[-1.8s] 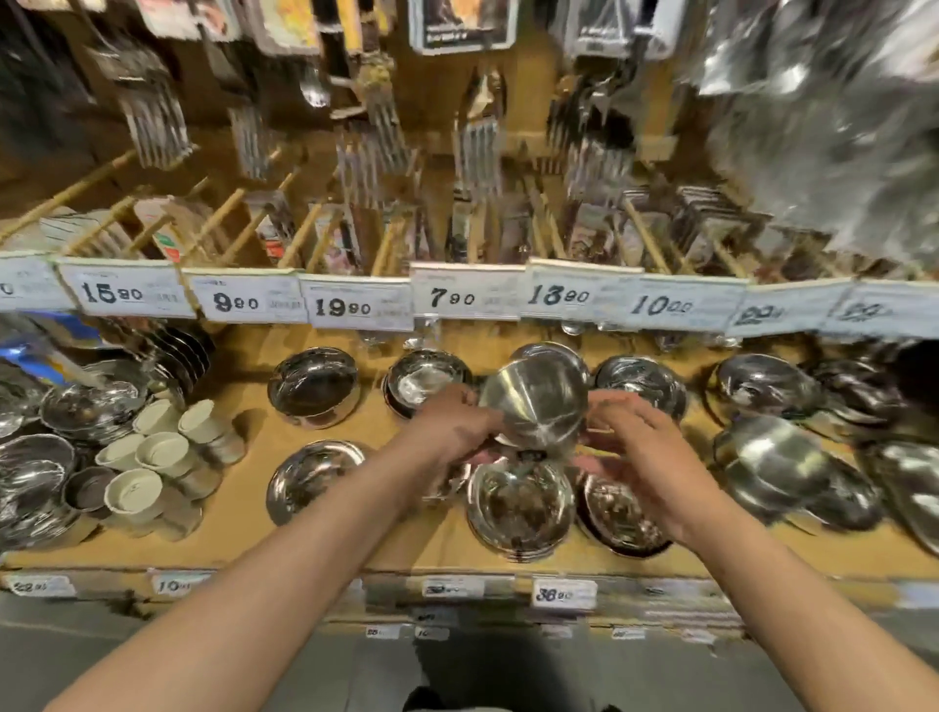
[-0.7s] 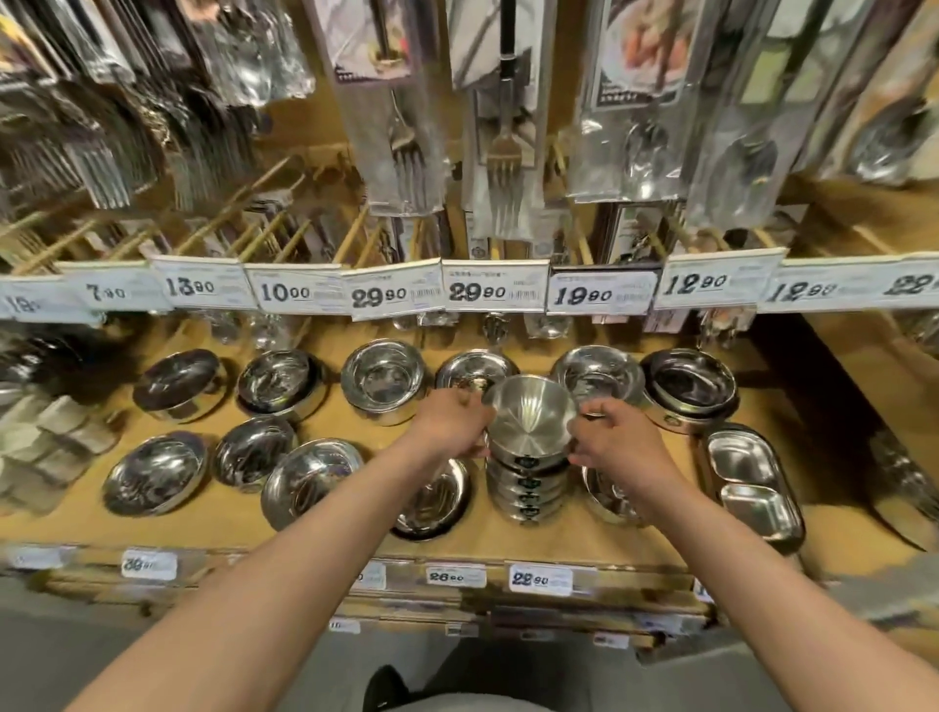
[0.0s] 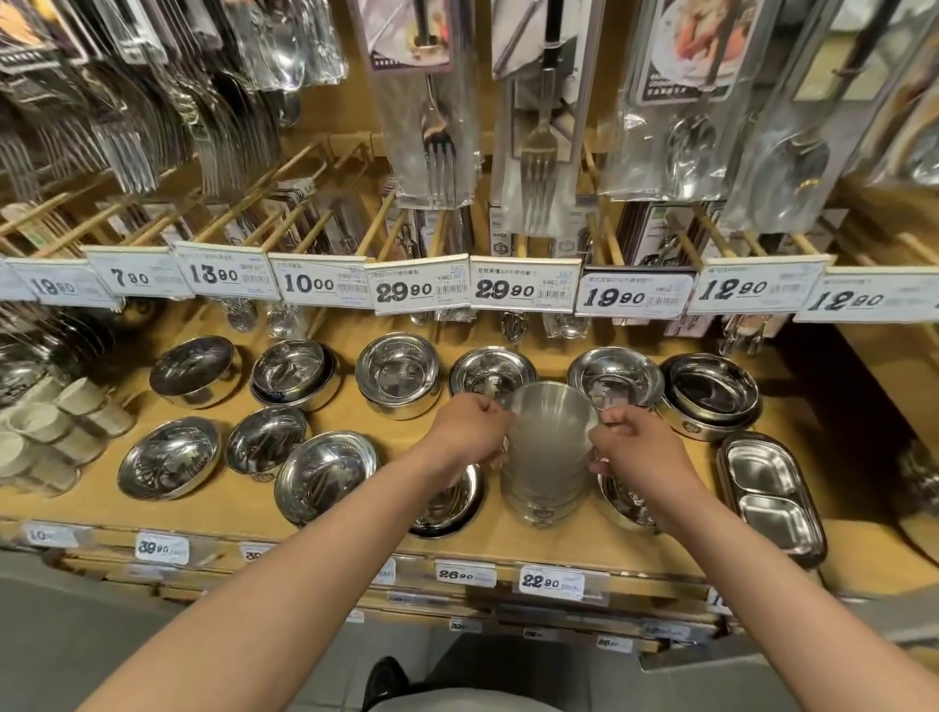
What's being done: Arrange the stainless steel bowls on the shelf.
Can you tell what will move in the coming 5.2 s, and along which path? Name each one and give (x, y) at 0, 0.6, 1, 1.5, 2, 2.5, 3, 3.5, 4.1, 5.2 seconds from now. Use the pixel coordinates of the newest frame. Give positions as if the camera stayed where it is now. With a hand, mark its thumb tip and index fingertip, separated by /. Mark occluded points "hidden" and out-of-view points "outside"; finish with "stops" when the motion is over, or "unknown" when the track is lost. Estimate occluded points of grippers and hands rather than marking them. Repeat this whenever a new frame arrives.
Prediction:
small polished steel bowl: (450, 496) (450, 496) (450, 496) (450, 496) (450, 496) (450, 496) (450, 496) (447, 485) (414, 490) (774, 500)
small polished steel bowl: (624, 502) (624, 502) (624, 502) (624, 502) (624, 502) (624, 502) (631, 495) (641, 506) stops
left hand: (511, 415)/(512, 420) (513, 410)/(510, 423) (512, 408)/(513, 423) (461, 424)/(464, 437) (450, 452)/(458, 461) (372, 484)/(380, 486) (401, 503)/(397, 499) (410, 504)/(398, 494) (386, 500)/(381, 503) (644, 498)/(653, 506)
right hand: (590, 427)/(592, 421) (590, 429)/(590, 423) (588, 425)/(588, 425) (677, 451)/(664, 455) (703, 502)/(685, 507) (661, 501)/(693, 496) (655, 523)/(665, 511) (672, 533)/(665, 537) (690, 541)/(677, 539) (737, 486)/(735, 485)

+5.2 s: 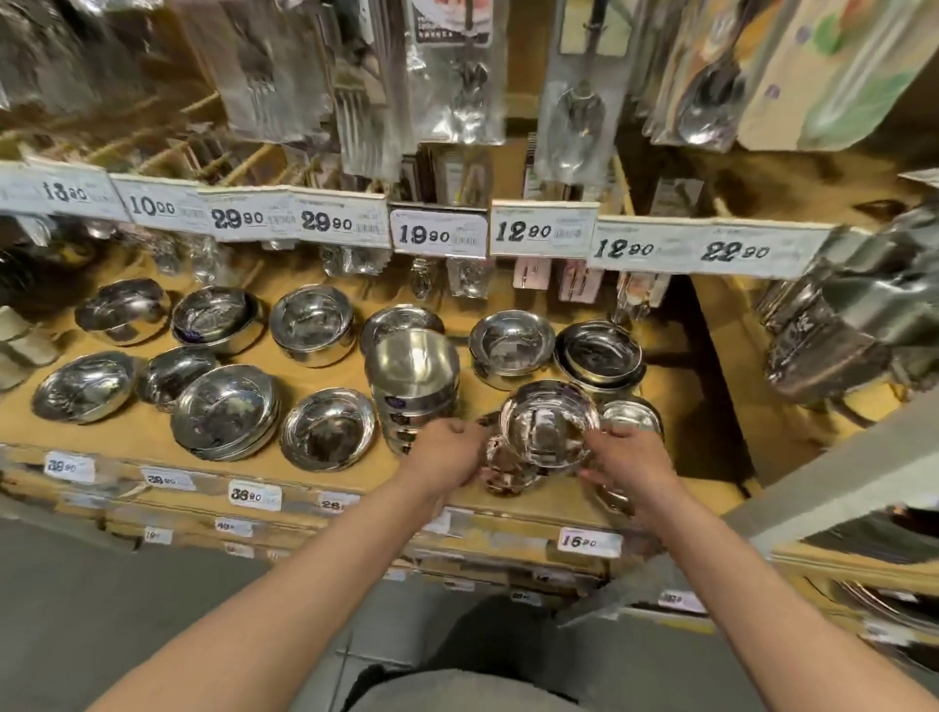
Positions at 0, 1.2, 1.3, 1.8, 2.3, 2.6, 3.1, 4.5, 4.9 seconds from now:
small polished steel bowl: (549, 426) (528, 442) (528, 440) (528, 437) (529, 435) (529, 436) (528, 438) (527, 450) (527, 450)
left hand: (486, 436)/(493, 443) (486, 449)/(487, 449) (485, 447)/(484, 445) (485, 437)/(495, 439) (484, 424)/(490, 423) (482, 425)/(489, 435) (487, 429)/(488, 430) (436, 376)/(447, 378) (449, 367)/(465, 363)
right hand: (580, 433)/(578, 432) (561, 436)/(560, 419) (560, 435)/(558, 417) (557, 448)/(549, 440) (557, 449)/(551, 447) (557, 453)/(553, 458) (557, 454)/(554, 456) (601, 363)/(616, 380) (628, 370)/(635, 366)

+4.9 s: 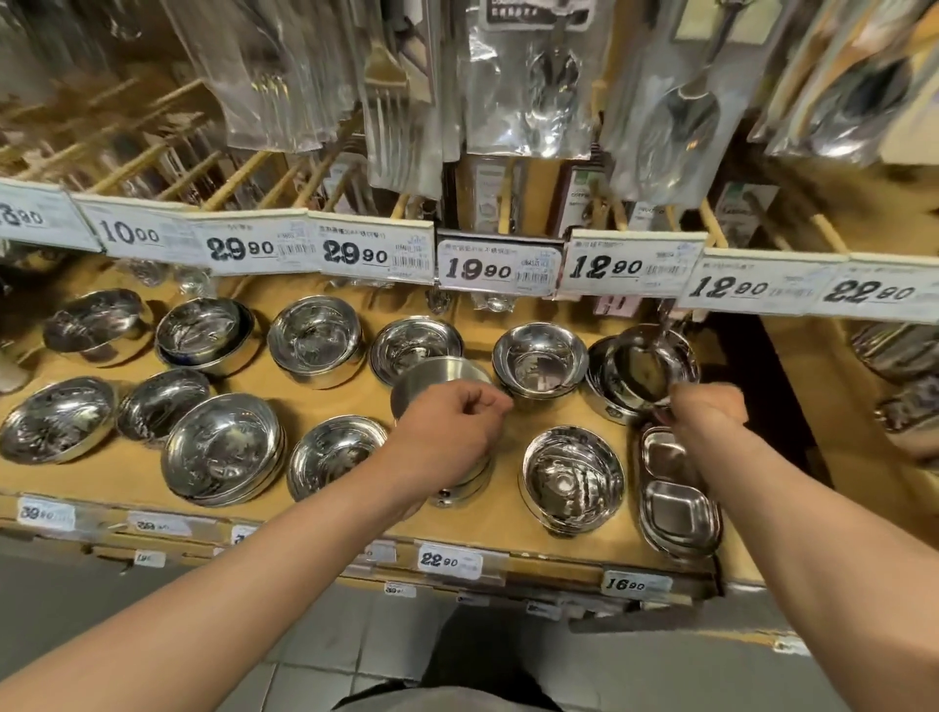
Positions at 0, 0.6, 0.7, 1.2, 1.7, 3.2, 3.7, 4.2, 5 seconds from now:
small polished steel bowl with sticker: (653, 366) (621, 434) (613, 446) (583, 447) (571, 462) (577, 460) (578, 460) (577, 460) (581, 467)
left hand: (494, 412)/(512, 409) (546, 491)/(552, 471) (557, 490)/(555, 466) (542, 435)/(544, 470) (530, 463)/(524, 481) (522, 456)/(528, 467) (524, 458)/(531, 475) (522, 459)/(528, 473) (530, 471)/(540, 492)
right hand: (673, 392)/(681, 388) (655, 453)/(670, 458) (647, 459)/(660, 464) (628, 442)/(621, 437) (616, 465)/(614, 429) (625, 474)/(623, 443) (627, 469)/(625, 435) (626, 466)/(625, 433) (641, 456)/(625, 470)

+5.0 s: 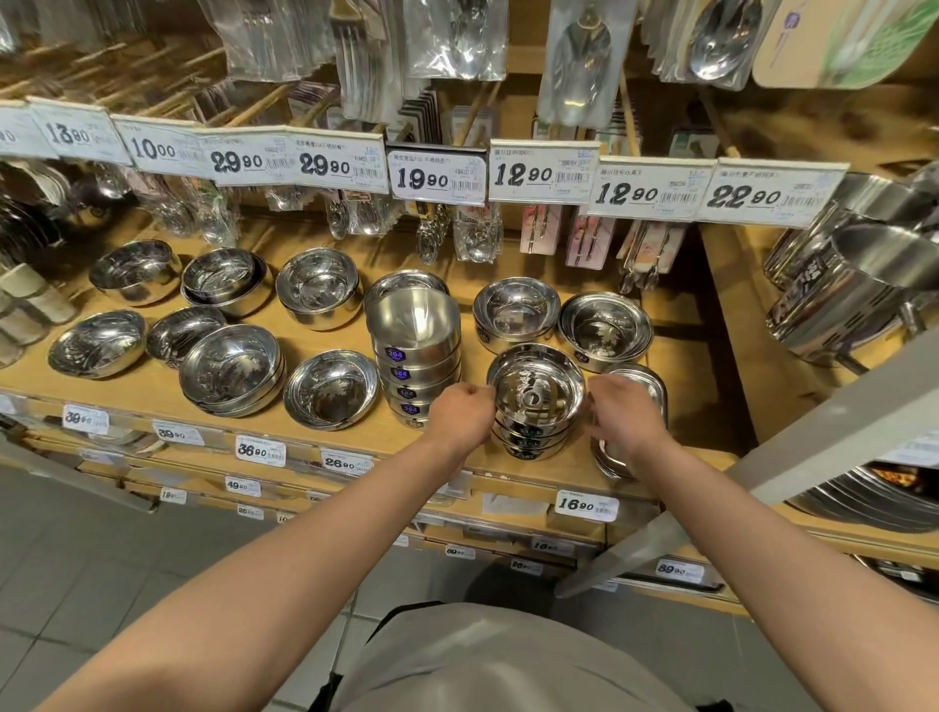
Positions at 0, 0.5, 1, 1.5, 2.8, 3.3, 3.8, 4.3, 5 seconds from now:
wide-rimmed polished steel bowl: (516, 310) (516, 310) (516, 310) (520, 315) (543, 305) (531, 290) (525, 289) (456, 342) (249, 347)
rimmed polished steel bowl: (406, 282) (406, 282) (406, 282) (406, 282) (403, 298) (378, 281) (306, 296) (260, 361) (172, 340)
left hand: (487, 386)/(495, 406) (358, 258)/(370, 264) (333, 286)/(338, 287) (345, 326)/(352, 316) (389, 313)/(375, 320) (362, 287)/(352, 293) (279, 306)/(276, 305) (234, 384)/(227, 377) (132, 357)/(139, 344)
right hand: (589, 381)/(575, 394) (544, 304)/(543, 328) (541, 307)/(550, 321) (543, 323)/(552, 331) (573, 336)/(577, 333) (563, 321)/(561, 324) (556, 328)/(552, 321) (498, 382)/(488, 376) (275, 377)/(261, 370)

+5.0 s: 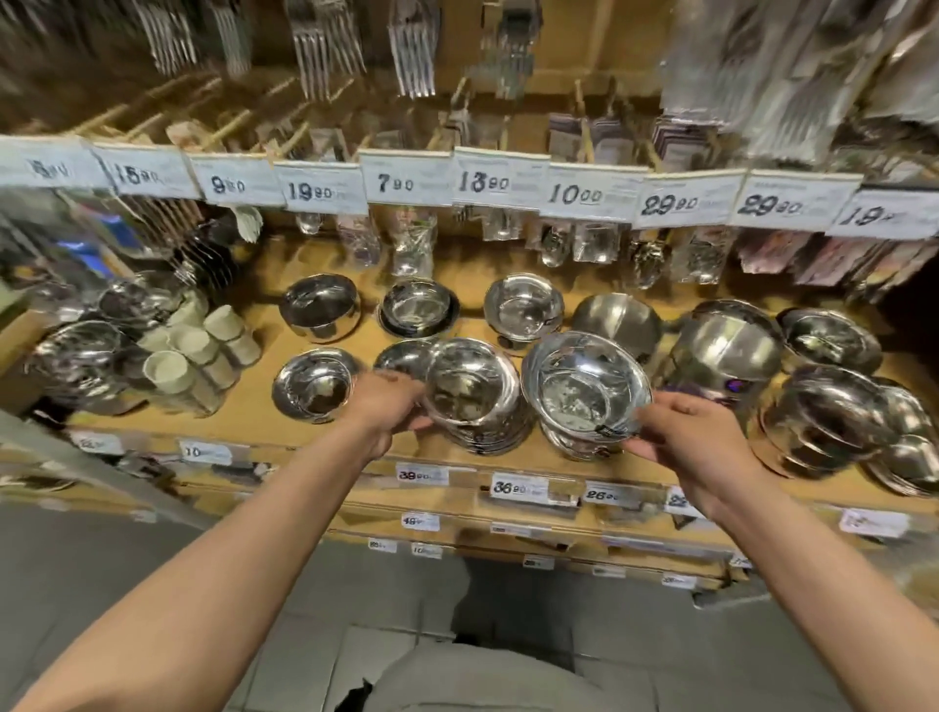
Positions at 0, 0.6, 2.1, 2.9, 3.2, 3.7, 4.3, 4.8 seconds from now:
wide-rimmed polished steel bowl: (585, 386) (569, 391) (479, 390) stops
left hand: (429, 401)/(429, 388) (442, 401)/(439, 385) (441, 381)/(447, 371) (434, 385)/(445, 385) (430, 391)/(442, 392) (441, 401)/(440, 391) (428, 391)/(433, 398) (426, 391)/(426, 392)
right hand: (629, 416)/(621, 410) (612, 426)/(606, 428) (514, 415)/(517, 431) (514, 403)/(523, 399) (516, 402)/(516, 404) stops

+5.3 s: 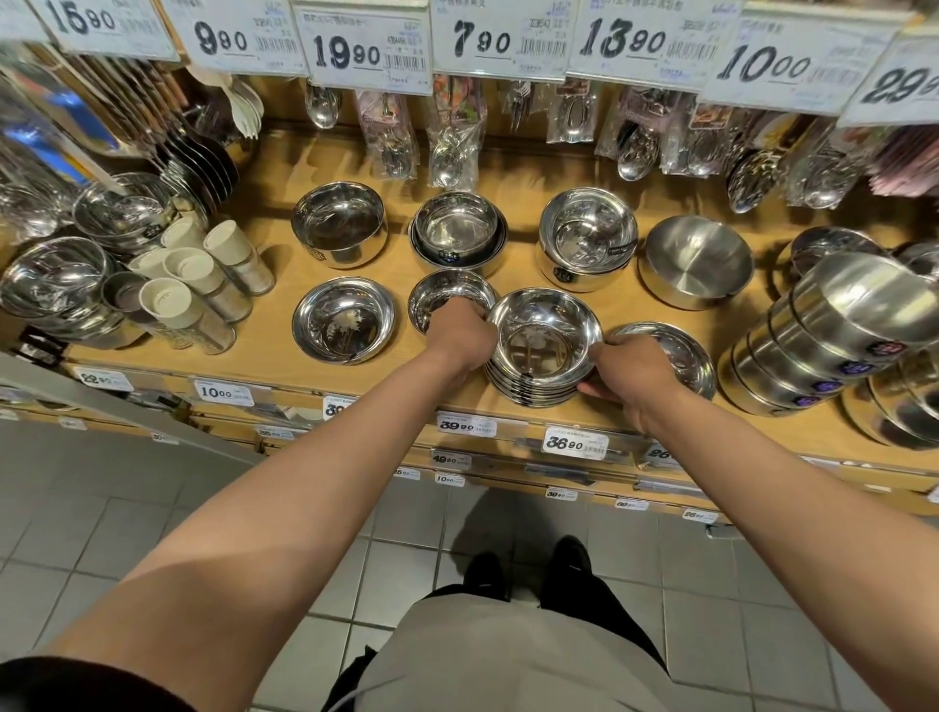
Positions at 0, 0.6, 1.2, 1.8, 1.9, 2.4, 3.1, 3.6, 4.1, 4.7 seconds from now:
shallow polished steel bowl: (673, 358) (673, 358) (673, 358) (673, 358) (673, 358) (673, 358) (673, 358) (659, 369) (668, 335) (550, 266)
left hand: (475, 332)/(478, 339) (482, 330)/(489, 343) (485, 333)/(492, 345) (488, 334)/(492, 335) (490, 333)/(490, 330) (490, 331)/(494, 341) (495, 325)/(491, 330) (497, 328)/(486, 343) (494, 297)/(498, 304) (498, 276)/(499, 260)
right hand: (585, 347)/(579, 351) (586, 348)/(578, 353) (584, 348)/(575, 355) (583, 343)/(576, 350) (583, 344)/(575, 349) (586, 341)/(580, 348) (604, 338)/(598, 347) (677, 399)/(679, 408) (681, 367)/(679, 357) (636, 264)/(637, 276)

